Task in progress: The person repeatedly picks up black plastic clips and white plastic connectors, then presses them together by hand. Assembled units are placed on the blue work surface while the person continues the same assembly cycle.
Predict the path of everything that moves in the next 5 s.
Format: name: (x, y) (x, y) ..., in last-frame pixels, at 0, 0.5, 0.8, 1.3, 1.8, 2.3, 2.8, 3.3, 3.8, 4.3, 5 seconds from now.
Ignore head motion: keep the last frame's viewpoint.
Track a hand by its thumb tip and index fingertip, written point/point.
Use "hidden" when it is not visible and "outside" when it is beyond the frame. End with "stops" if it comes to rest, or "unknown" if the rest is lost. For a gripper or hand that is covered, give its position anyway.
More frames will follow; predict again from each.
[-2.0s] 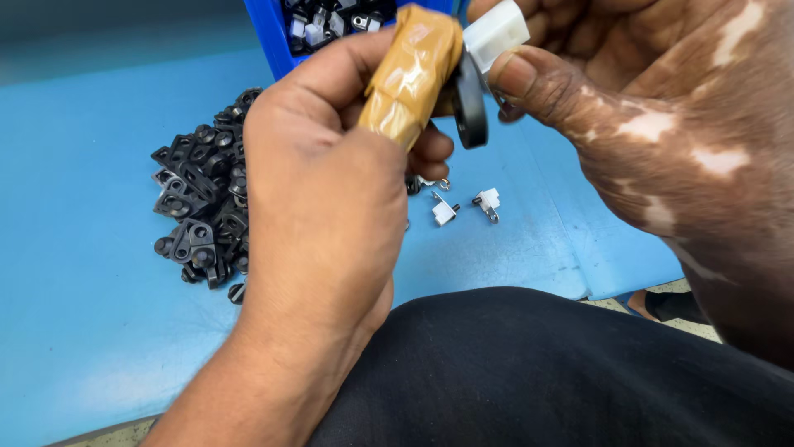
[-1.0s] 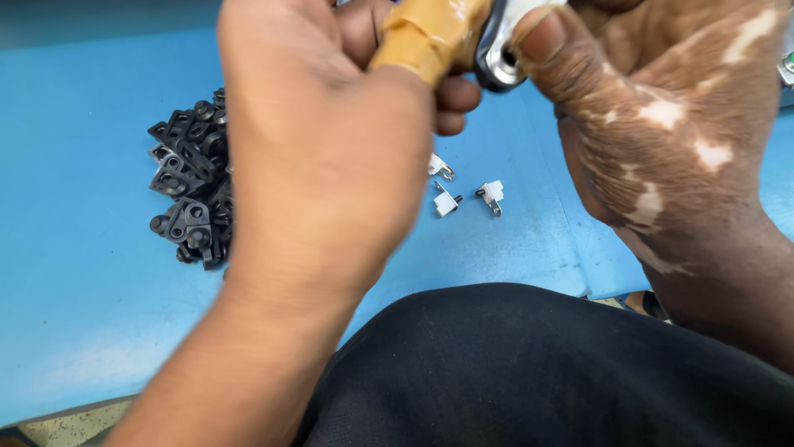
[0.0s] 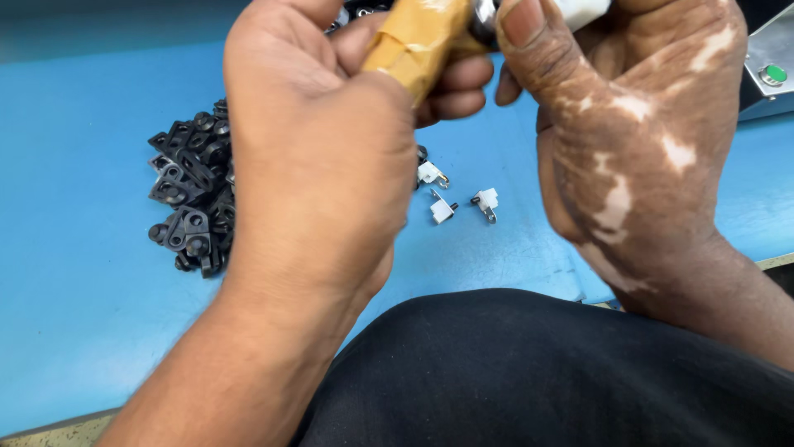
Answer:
white plastic connector: (573, 10) (517, 38) (508, 61) (500, 108) hidden hidden hidden hidden hidden hidden hidden
black plastic clip: (481, 25) (471, 56) (466, 74) (492, 73) hidden hidden hidden hidden hidden hidden hidden
white plastic connector: (442, 210) (442, 210) (442, 210) (442, 210) (442, 210) (450, 201) (459, 111) (456, 94) (461, 84) (471, 94) (524, 102)
black plastic clip: hidden hidden hidden hidden hidden (394, 181) (420, 161) (425, 126) (441, 120) (437, 146) (474, 137)
left hand: (447, 41)/outside (449, 38)/outside (461, 55)/outside (442, 114)/(441, 66) (392, 231)/(390, 221) (377, 218)/(391, 184) (385, 150)/(409, 149) (401, 117)/(419, 110) (419, 102)/(410, 49) (411, 134)/(415, 108) (461, 130)/(492, 128)
right hand: (505, 5)/(515, 25) (475, 65)/(492, 9) (466, 111)/(523, 32) (468, 173)/(528, 71) (487, 58)/(502, 14) (458, 217)/(459, 206) (465, 136)/(464, 105) (451, 109)/(438, 66) (463, 135)/(467, 73) (464, 141)/(478, 68) (512, 148)/(536, 92)

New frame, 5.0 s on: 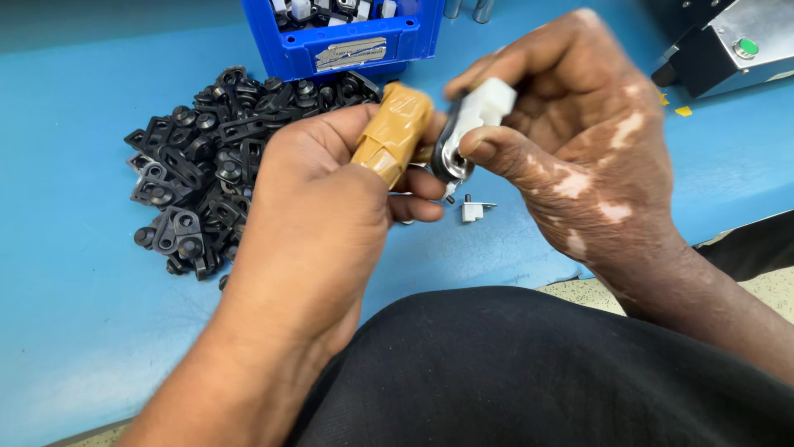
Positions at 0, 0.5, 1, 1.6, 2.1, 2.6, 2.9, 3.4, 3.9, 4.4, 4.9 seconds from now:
white plastic connector: (486, 109) (543, 100) (599, 26) (565, 37) (450, 90) (426, 78) hidden hidden hidden hidden hidden
black plastic clip: (445, 143) (479, 144) (500, 45) (485, 40) (473, 36) (412, 78) hidden hidden hidden hidden hidden
white plastic connector: (393, 192) (393, 192) (393, 192) (393, 192) (393, 192) (393, 192) (398, 191) (407, 128) (457, 85) (465, 45) (438, 52)
black plastic clip: (388, 222) (388, 222) (388, 222) (388, 222) (388, 222) (388, 222) (380, 204) (366, 172) (400, 124) (392, 77) (425, 103)
left hand: (432, 136)/(463, 132) (442, 144)/(465, 138) (454, 103)/(483, 79) (479, 64)/(497, 40) (410, 103)/(428, 91) (376, 214)/(363, 207) (389, 219)/(381, 202) (348, 229)/(368, 157) (364, 130)/(377, 105) (360, 120)/(404, 103) (382, 113)/(404, 85)
right hand: (483, 153)/(503, 95) (485, 133)/(515, 70) (519, 54)/(539, 34) (510, 106)/(559, 37) (435, 151)/(486, 64) (451, 152)/(439, 95) (404, 200)/(390, 161) (406, 152)/(400, 134) (446, 122)/(440, 84) (462, 92)/(470, 35) (453, 81)/(434, 40)

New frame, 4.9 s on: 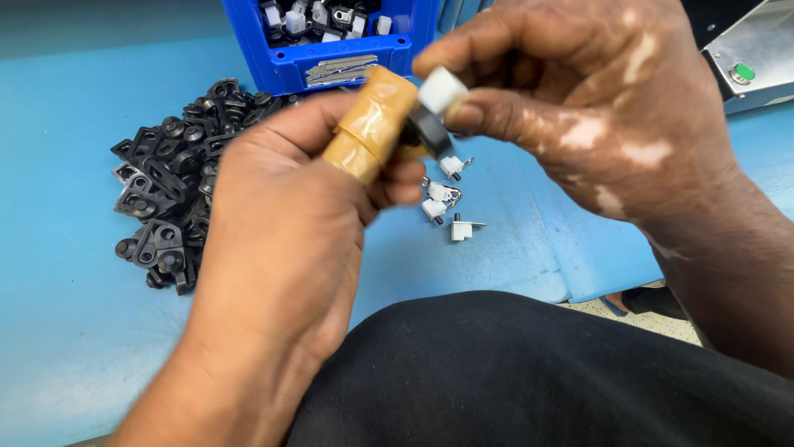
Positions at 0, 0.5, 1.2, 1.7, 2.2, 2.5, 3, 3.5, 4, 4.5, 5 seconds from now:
white plastic connector: (442, 92) (436, 77) (499, 63) (520, 45) (486, 70) (461, 85) (454, 114) (453, 111) hidden hidden hidden
black plastic clip: (428, 130) (414, 127) (443, 101) (455, 99) (433, 41) (424, 94) (420, 128) (433, 87) hidden hidden hidden
white plastic connector: (415, 171) (415, 171) (415, 171) (415, 171) (415, 171) (415, 171) (415, 171) (415, 171) (415, 171) (429, 134) (434, 90)
black plastic clip: hidden hidden hidden hidden hidden hidden hidden hidden hidden (380, 166) (396, 135)
left hand: (386, 137)/(408, 110) (374, 127)/(382, 88) (403, 87)/(410, 58) (423, 65)/(413, 23) (399, 71)/(391, 27) (393, 91)/outside (412, 98)/(416, 24) (395, 129)/(395, 87) (352, 160)/(348, 138) (354, 200)/(370, 145) (351, 128)/(382, 118)
right hand: (456, 109)/(438, 69) (439, 113)/(447, 34) (468, 110)/(491, 49) (473, 96)/(473, 54) (462, 91)/(470, 55) (449, 145)/(474, 84) (426, 159)/(487, 91) (415, 159)/(451, 68) (435, 111)/(446, 69) (435, 146)/(429, 122) (435, 122)/(447, 70)

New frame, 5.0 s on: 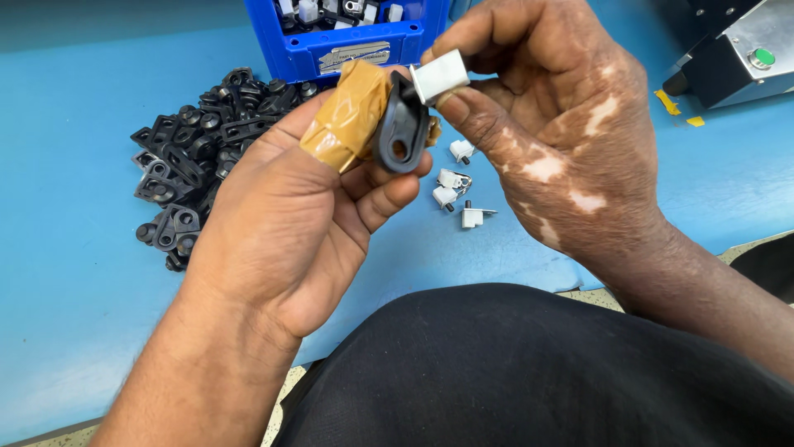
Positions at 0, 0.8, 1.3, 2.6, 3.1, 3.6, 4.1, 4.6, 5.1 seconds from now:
white plastic connector: (440, 76) (447, 52) (511, 22) (461, 84) (467, 156) hidden hidden hidden hidden
black plastic clip: (402, 124) (425, 111) (461, 102) (463, 29) (450, 150) hidden hidden hidden hidden
white plastic connector: hidden hidden hidden hidden (436, 167) (430, 172) (460, 88) (481, 71) (457, 87)
black plastic clip: hidden hidden hidden hidden hidden hidden (418, 109) (419, 109) (419, 88)
left hand: (357, 117)/(389, 107) (399, 109)/(394, 41) (419, 91)/(410, 47) (400, 93)/(397, 41) (348, 143)/(346, 121) (362, 176)/(373, 140) (383, 122)/(401, 95) (388, 82)/(403, 86) (393, 78)/(425, 86)
right hand: (441, 110)/(454, 57) (444, 99)/(462, 47) (479, 64)/outside (438, 117)/(486, 69) (484, 192)/(488, 143) (426, 183)/(428, 165) (449, 125)/(457, 72) (475, 93)/(500, 46) (470, 91)/(471, 60)

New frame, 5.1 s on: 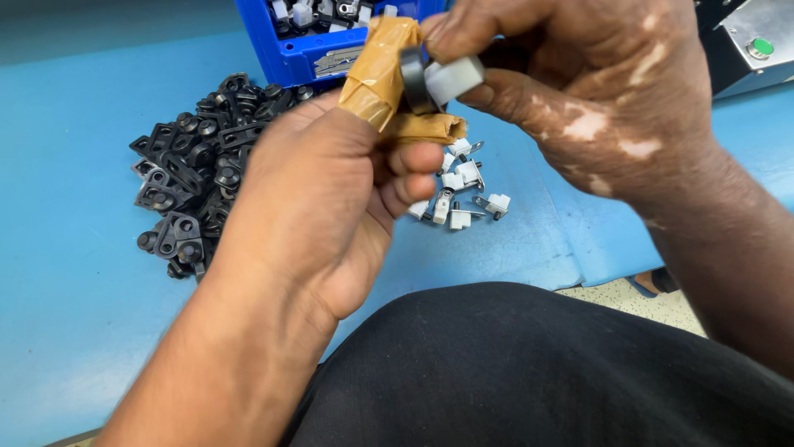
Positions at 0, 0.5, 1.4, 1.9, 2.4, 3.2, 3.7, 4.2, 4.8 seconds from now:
white plastic connector: (454, 79) (458, 39) (525, 44) (495, 44) (462, 85) (483, 64) (471, 76) (448, 73) (432, 182)
black plastic clip: (416, 81) (440, 97) (449, 79) (428, 37) (460, 20) (448, 94) (444, 86) (427, 106) (416, 201)
white plastic connector: (418, 209) (418, 209) (418, 209) (418, 209) (418, 209) (418, 209) (418, 209) (418, 209) (430, 179)
left hand: (390, 72)/(422, 79) (393, 119)/(406, 28) (413, 51)/(409, 15) (399, 41)/outside (400, 100)/outside (414, 84)/(429, 53) (406, 109)/(450, 37) (374, 74)/(387, 72) (374, 182)/(385, 141)
right hand: (467, 83)/(468, 51) (466, 80)/(474, 22) (474, 83)/(473, 35) (454, 62)/(466, 27) (431, 127)/(486, 64) (463, 108)/(498, 27) (464, 109)/(499, 58) (466, 107)/(462, 46) (441, 210)/(441, 167)

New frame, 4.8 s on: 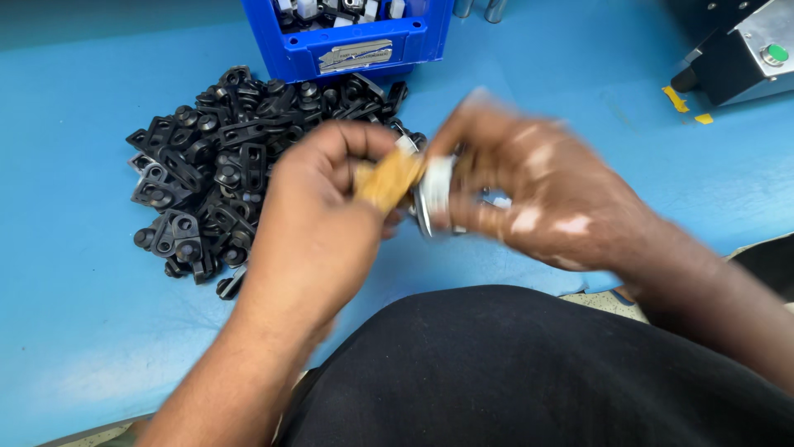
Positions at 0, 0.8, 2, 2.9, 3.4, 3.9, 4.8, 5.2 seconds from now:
white plastic connector: (442, 179) (446, 161) (458, 54) (472, 63) (537, 61) (473, 86) (476, 123) hidden
black plastic clip: hidden (394, 154) (474, 127) (430, 122) (454, 55) (422, 52) hidden hidden
left hand: (381, 186)/(392, 146) (364, 174)/(374, 127) (396, 135)/(408, 82) (383, 107)/(378, 27) (399, 82)/(385, 42) (395, 52)/outside (398, 173)/(401, 123) (361, 164)/(361, 148)
right hand: (446, 214)/(447, 172) (432, 186)/(446, 154) (458, 88)/(448, 54) (472, 113)/(482, 75) (461, 93)/(475, 92) (442, 90)/(454, 66) (428, 193)/(448, 125) (461, 45)/(465, 19)

